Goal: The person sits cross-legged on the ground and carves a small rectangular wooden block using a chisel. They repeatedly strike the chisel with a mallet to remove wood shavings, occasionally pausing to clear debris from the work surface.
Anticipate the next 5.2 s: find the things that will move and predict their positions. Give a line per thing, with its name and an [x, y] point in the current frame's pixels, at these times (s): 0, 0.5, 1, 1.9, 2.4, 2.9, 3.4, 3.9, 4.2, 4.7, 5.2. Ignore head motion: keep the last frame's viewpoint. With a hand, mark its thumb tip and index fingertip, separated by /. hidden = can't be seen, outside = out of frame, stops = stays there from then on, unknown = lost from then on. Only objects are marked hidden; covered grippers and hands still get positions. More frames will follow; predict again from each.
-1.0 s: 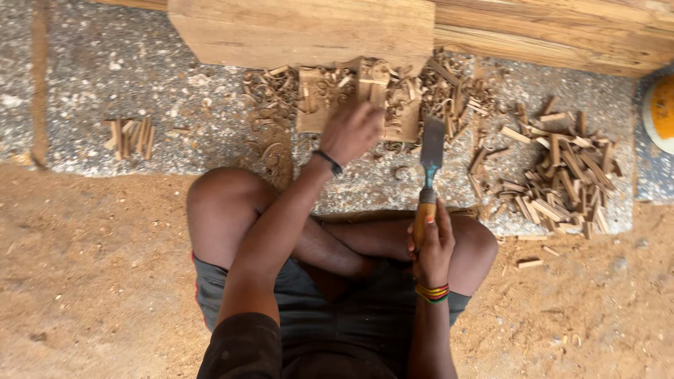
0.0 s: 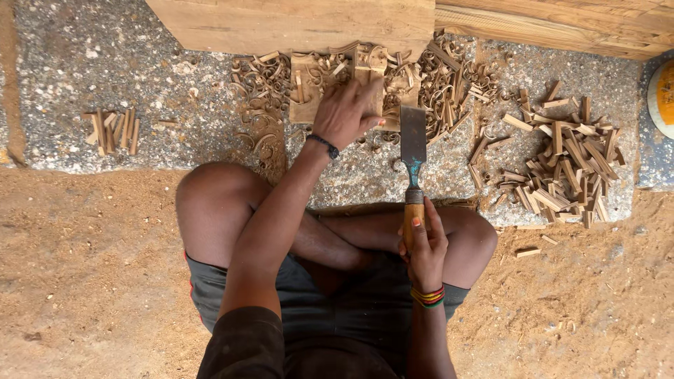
wide chisel with wooden handle: [414, 177] [393, 176] [394, 175] [387, 173] [379, 131] [388, 138] [418, 181] [406, 182] [407, 189] [385, 184] [362, 169]
small rectangular wooden block: [375, 80] [372, 82] [372, 82] [372, 82] [372, 82] [372, 82] [363, 77] [293, 98] [198, 117] [80, 139] hidden
left hand: [383, 118]/[379, 74] [434, 183]/[436, 156] [434, 181]/[411, 175] [425, 172]/[403, 174] [417, 140]/[392, 140] [422, 139]/[419, 129] [375, 98]/[358, 90] [311, 93]/[309, 84] [162, 122]/[157, 117] [79, 148]/[48, 147] [72, 194]/[79, 192]
right hand: [416, 219]/[424, 197] [403, 222]/[408, 197] [407, 220]/[409, 196] [397, 213]/[400, 189] [385, 171]/[391, 151] [396, 180]/[399, 158] [415, 221]/[424, 199] [404, 222]/[413, 203] [403, 226]/[416, 206] [381, 221]/[395, 202] [358, 214]/[376, 188]

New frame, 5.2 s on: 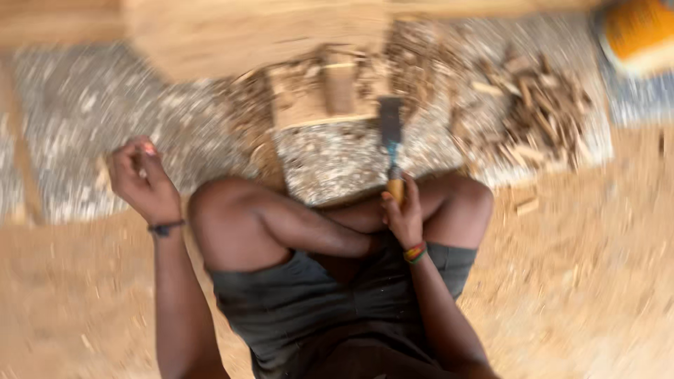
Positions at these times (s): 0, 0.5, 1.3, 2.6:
wide chisel with wooden handle: [393, 154] [445, 171] [459, 160] [431, 171]
small brown wooden stick: [519, 139] [519, 139] [505, 135] [389, 87]
left hand: [146, 150]/[152, 149] [488, 149]/[488, 143] [528, 138]/[525, 126] [405, 91]/[387, 95]
right hand: [388, 196]/[404, 173] [429, 214]/[447, 194] [443, 213]/[462, 192] [413, 211]/[437, 193]

